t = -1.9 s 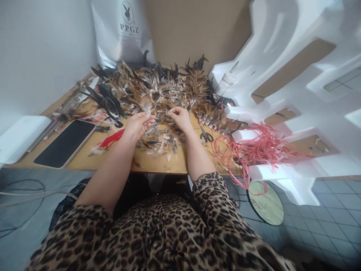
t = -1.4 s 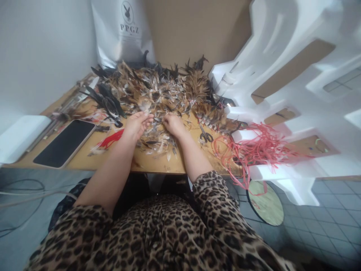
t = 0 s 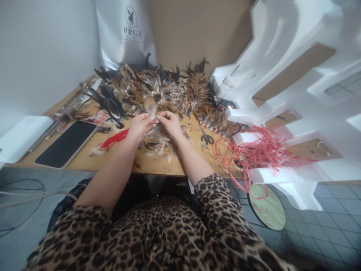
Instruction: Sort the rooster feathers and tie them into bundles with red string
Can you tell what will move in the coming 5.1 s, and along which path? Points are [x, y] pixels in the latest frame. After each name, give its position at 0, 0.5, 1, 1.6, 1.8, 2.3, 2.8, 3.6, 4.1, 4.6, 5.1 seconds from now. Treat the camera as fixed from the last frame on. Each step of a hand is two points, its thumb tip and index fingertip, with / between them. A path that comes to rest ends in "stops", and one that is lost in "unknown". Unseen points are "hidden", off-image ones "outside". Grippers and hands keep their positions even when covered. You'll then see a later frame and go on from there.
bunch of brown rooster feathers: [151, 108] [153, 110] [156, 111] [140, 105] [140, 106] [143, 107] [151, 109] [160, 117] [149, 108] [144, 106] [141, 106]
fluffy brown rooster feather: hidden hidden hidden hidden hidden [166, 107] [167, 109] [166, 111] [163, 111] [159, 116] [159, 113]
left hand: [155, 117]/[153, 117] [156, 119]/[155, 119] [159, 122]/[159, 122] [146, 113]/[145, 114] [146, 113]/[145, 114] [149, 115]/[148, 115] [156, 120]/[154, 120] [164, 129]/[162, 128] [154, 118]/[152, 117] [151, 115]/[149, 116] [148, 114]/[145, 117]
right hand: [157, 115]/[159, 117] [160, 117]/[163, 119] [160, 117]/[162, 119] [167, 115]/[167, 116] [165, 121]/[163, 120] [168, 111]/[169, 113] [170, 109]/[173, 111] [168, 109]/[170, 112] [169, 109]/[170, 111] [161, 113]/[162, 115] [165, 114]/[166, 114]

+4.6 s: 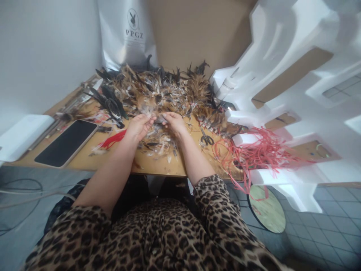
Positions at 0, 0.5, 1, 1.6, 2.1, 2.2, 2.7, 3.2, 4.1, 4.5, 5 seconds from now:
bunch of brown rooster feathers: [144, 106] [142, 106] [150, 106] [155, 110] [149, 109] [150, 109] [152, 109] [153, 109] [155, 109] [155, 109] [151, 110]
left hand: [152, 116]/[150, 116] [148, 114]/[146, 117] [156, 117]/[154, 119] [159, 122]/[157, 122] [154, 119]/[153, 118] [155, 119]/[155, 118] [157, 119]/[156, 118] [157, 120]/[158, 119] [160, 122]/[159, 123] [160, 121]/[159, 123] [156, 120]/[156, 119]
right hand: [162, 113]/[163, 116] [165, 114]/[167, 115] [163, 120]/[164, 120] [165, 117]/[166, 116] [162, 113]/[164, 113] [160, 114]/[161, 114] [157, 115]/[159, 117] [159, 115]/[161, 118] [157, 116]/[160, 118] [158, 116]/[160, 118] [155, 123]/[155, 120]

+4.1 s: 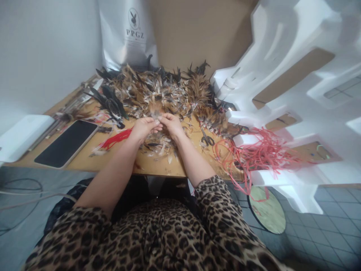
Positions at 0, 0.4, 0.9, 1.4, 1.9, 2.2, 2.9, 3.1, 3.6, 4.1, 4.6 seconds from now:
bunch of brown rooster feathers: [156, 110] [155, 109] [151, 111] [143, 107] [141, 106] [143, 106] [132, 102] [138, 103] [146, 106] [156, 110] [144, 106]
left hand: [161, 122]/[160, 123] [161, 121]/[159, 123] [157, 120]/[156, 120] [150, 114]/[149, 115] [149, 113]/[148, 115] [150, 114]/[149, 115] [140, 109]/[141, 108] [145, 111]/[145, 110] [153, 115]/[153, 116] [160, 121]/[159, 124] [151, 114]/[149, 117]
right hand: [158, 117]/[161, 119] [158, 117]/[161, 118] [156, 123]/[156, 120] [166, 118]/[167, 119] [161, 126]/[159, 127] [163, 118]/[163, 118] [162, 115]/[162, 118] [155, 117]/[155, 118] [162, 113]/[165, 118] [161, 117]/[163, 120] [170, 111]/[171, 113]

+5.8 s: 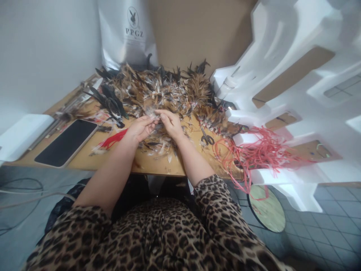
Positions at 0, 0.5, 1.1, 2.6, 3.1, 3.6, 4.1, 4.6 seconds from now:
bunch of brown rooster feathers: [148, 108] [151, 105] [153, 108] [148, 107] [152, 106] [140, 105] [141, 106] [143, 106]
left hand: [155, 118]/[156, 117] [157, 116]/[157, 117] [158, 120]/[158, 122] [154, 117]/[154, 118] [158, 118]/[157, 118] [147, 112]/[144, 117] [149, 113]/[147, 116] [150, 114]/[148, 116]
right hand: [161, 116]/[155, 112] [159, 113]/[160, 118] [158, 115]/[159, 118] [164, 114]/[162, 112] [159, 114]/[161, 117] [160, 129]/[158, 127] [162, 126]/[161, 126] [165, 121]/[163, 122]

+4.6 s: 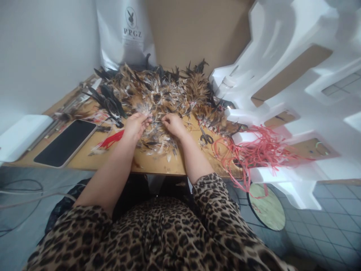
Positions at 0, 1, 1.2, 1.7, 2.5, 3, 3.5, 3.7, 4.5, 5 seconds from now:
bunch of brown rooster feathers: [142, 105] [145, 107] [150, 108] [152, 110] [144, 106] [143, 106] [144, 105] [144, 105] [143, 105] [152, 107]
left hand: [149, 113]/[147, 116] [153, 116]/[152, 117] [156, 119]/[156, 120] [158, 121]/[158, 121] [149, 114]/[149, 116] [149, 115]/[148, 117] [152, 115]/[151, 115] [151, 114]/[150, 116] [148, 114]/[149, 113] [156, 118]/[156, 119]
right hand: [164, 121]/[162, 121] [164, 111]/[165, 114] [163, 111]/[165, 112] [162, 111]/[164, 113] [163, 120]/[162, 121] [166, 121]/[165, 123] [162, 118]/[161, 118] [162, 119]/[160, 118] [156, 114]/[157, 117] [159, 115]/[161, 118]

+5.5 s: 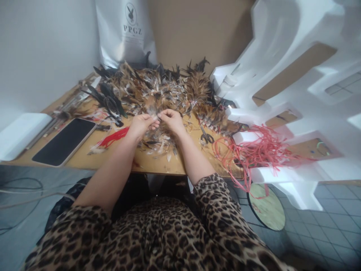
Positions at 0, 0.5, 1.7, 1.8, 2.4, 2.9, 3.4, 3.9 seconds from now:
bunch of brown rooster feathers: [152, 107] [142, 104] [150, 107] [150, 107] [150, 107] [151, 105] [147, 104] [146, 101]
left hand: [158, 118]/[157, 120] [150, 112]/[150, 115] [155, 118]/[155, 119] [155, 119]/[155, 119] [157, 117]/[157, 119] [157, 117]/[157, 120] [155, 115]/[155, 116] [155, 115]/[155, 115]
right hand: [159, 114]/[160, 116] [167, 123]/[166, 122] [159, 114]/[159, 115] [158, 115]/[158, 116] [159, 116]/[158, 117] [159, 117]/[159, 117] [160, 114]/[159, 117] [165, 111]/[165, 115]

